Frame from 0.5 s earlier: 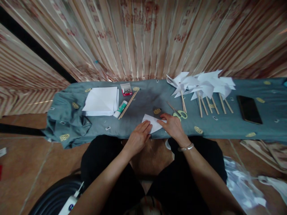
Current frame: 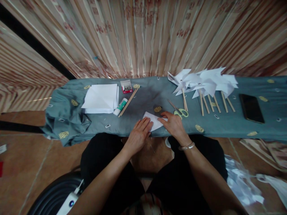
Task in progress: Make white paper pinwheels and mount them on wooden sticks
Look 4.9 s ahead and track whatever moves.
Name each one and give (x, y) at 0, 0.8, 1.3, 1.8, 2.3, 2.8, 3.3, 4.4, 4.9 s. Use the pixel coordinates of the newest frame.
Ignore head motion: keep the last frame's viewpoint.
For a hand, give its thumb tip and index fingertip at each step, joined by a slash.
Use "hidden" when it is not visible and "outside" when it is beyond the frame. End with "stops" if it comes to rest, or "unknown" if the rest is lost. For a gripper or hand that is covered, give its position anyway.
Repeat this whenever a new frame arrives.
creased white paper square: (153, 121) (153, 121) (150, 120) (155, 122) (154, 120) (154, 121) (153, 121) (149, 124) (151, 128)
left hand: (149, 132)/(153, 124) (149, 132)/(152, 124) (149, 135)/(152, 124) (147, 134)/(151, 124) (150, 132)/(152, 128) (152, 132)/(152, 130) (145, 134)/(143, 135) (133, 132)/(146, 137) (142, 135)/(145, 136)
right hand: (159, 118)/(160, 115) (159, 118)/(160, 115) (154, 125)/(154, 116) (170, 122)/(167, 113) (160, 135)/(152, 129) (158, 134)/(152, 129) (157, 133)/(152, 129) (159, 121)/(158, 117) (166, 127)/(163, 128)

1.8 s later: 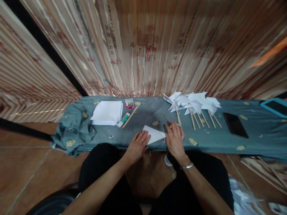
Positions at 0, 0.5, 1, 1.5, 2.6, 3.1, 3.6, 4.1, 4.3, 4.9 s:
creased white paper square: (153, 134) (153, 133) (153, 133) (152, 133) (148, 136) (150, 139) (148, 118) (145, 107) (143, 107) (148, 105)
left hand: (147, 146)/(151, 136) (149, 143)/(151, 140) (151, 144)/(151, 142) (144, 145)/(143, 147) (134, 143)/(145, 148) (142, 147)/(144, 147) (138, 122)/(136, 123) (137, 111)/(134, 111) (135, 109)/(132, 110) (140, 109)/(137, 109)
right hand: (167, 134)/(164, 127) (158, 146)/(151, 141) (157, 145)/(151, 140) (156, 144)/(151, 140) (157, 133)/(156, 130) (163, 139)/(160, 140) (173, 126)/(173, 123) (171, 127)/(172, 125) (172, 126)/(171, 124) (168, 129)/(167, 126)

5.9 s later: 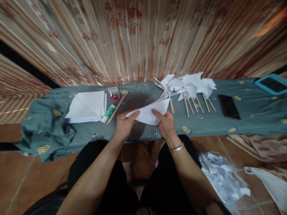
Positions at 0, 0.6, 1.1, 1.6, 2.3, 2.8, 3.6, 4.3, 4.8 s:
creased white paper square: (149, 113) (145, 106) (140, 112) (127, 107) (125, 109) (116, 96) (125, 102) (126, 103) (127, 104)
green-handled scissors: (159, 119) (159, 119) (158, 119) (157, 118) (157, 118) (154, 123) (147, 130) stops
left hand: (140, 112)/(140, 110) (134, 107)/(133, 105) (132, 114)/(131, 113) (124, 116)/(123, 118) (114, 112)/(114, 107) (107, 104)/(108, 104) (116, 109)/(115, 110) stops
right hand: (152, 110)/(154, 107) (149, 113)/(149, 112) (150, 121)/(150, 122) (156, 116)/(155, 115) (159, 120)/(159, 116) (155, 126)/(153, 122) (147, 136)/(141, 129) (147, 138)/(141, 130) (147, 139)/(141, 131)

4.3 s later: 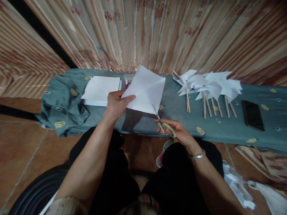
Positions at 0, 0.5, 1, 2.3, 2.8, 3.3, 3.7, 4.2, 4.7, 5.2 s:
creased white paper square: (145, 91) (145, 92) (144, 91) (146, 93) (148, 96) (150, 98) (150, 97) (151, 100) (152, 100) (147, 96)
left hand: (135, 97)/(133, 97) (135, 97)/(132, 97) (135, 98)/(132, 98) (137, 99)/(135, 97) (139, 101)/(136, 101) (141, 102)/(138, 103) (141, 103)/(139, 102) (143, 104)/(141, 103) (143, 105)/(141, 104) (139, 102)/(136, 101)
right hand: (163, 131)/(155, 122) (162, 131)/(154, 122) (162, 131)/(155, 122) (160, 132)/(155, 123) (160, 130)/(154, 123) (160, 130)/(155, 124) (159, 129)/(156, 126) (158, 131)/(159, 130) (158, 130)/(159, 129) (166, 136)/(159, 130)

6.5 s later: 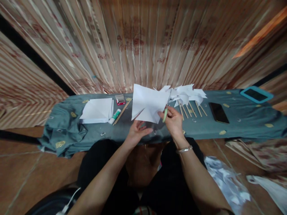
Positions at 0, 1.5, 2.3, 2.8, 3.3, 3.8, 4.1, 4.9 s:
creased white paper square: (149, 104) (132, 101) (133, 102) (133, 103) (136, 104) (135, 104) (138, 105) (139, 106)
green-handled scissors: (166, 112) (147, 128) stops
left hand: (151, 128)/(145, 117) (130, 108)/(129, 108) (131, 108)/(129, 107) (130, 108)/(129, 106) (132, 110)/(131, 108) (132, 110)/(132, 109) (134, 111)/(133, 108) (136, 112)/(134, 108)
right hand: (157, 112)/(161, 108) (143, 132)/(141, 132) stops

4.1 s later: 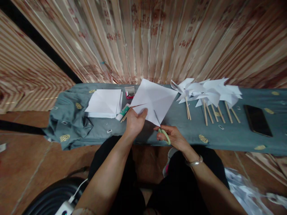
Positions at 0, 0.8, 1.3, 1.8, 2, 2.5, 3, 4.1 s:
creased white paper square: (153, 100) (155, 102) (156, 103) (157, 104) (157, 104) (157, 105) (147, 104) (175, 100)
green-handled scissors: (162, 130) (163, 129) (163, 130) (164, 129) (164, 129) (165, 130) (185, 134) (200, 118)
left hand: (148, 108)/(146, 104) (149, 110)/(148, 104) (150, 111)/(147, 103) (151, 111)/(149, 105) (151, 112)/(149, 105) (152, 112)/(150, 108) (144, 109)/(140, 105) (174, 123)/(169, 114)
right hand: (156, 136)/(153, 132) (155, 136)/(154, 133) (156, 135)/(156, 133) (156, 135)/(161, 137) (157, 134)/(162, 137) (157, 136)/(164, 139) (179, 139)/(176, 134) (189, 112)/(190, 109)

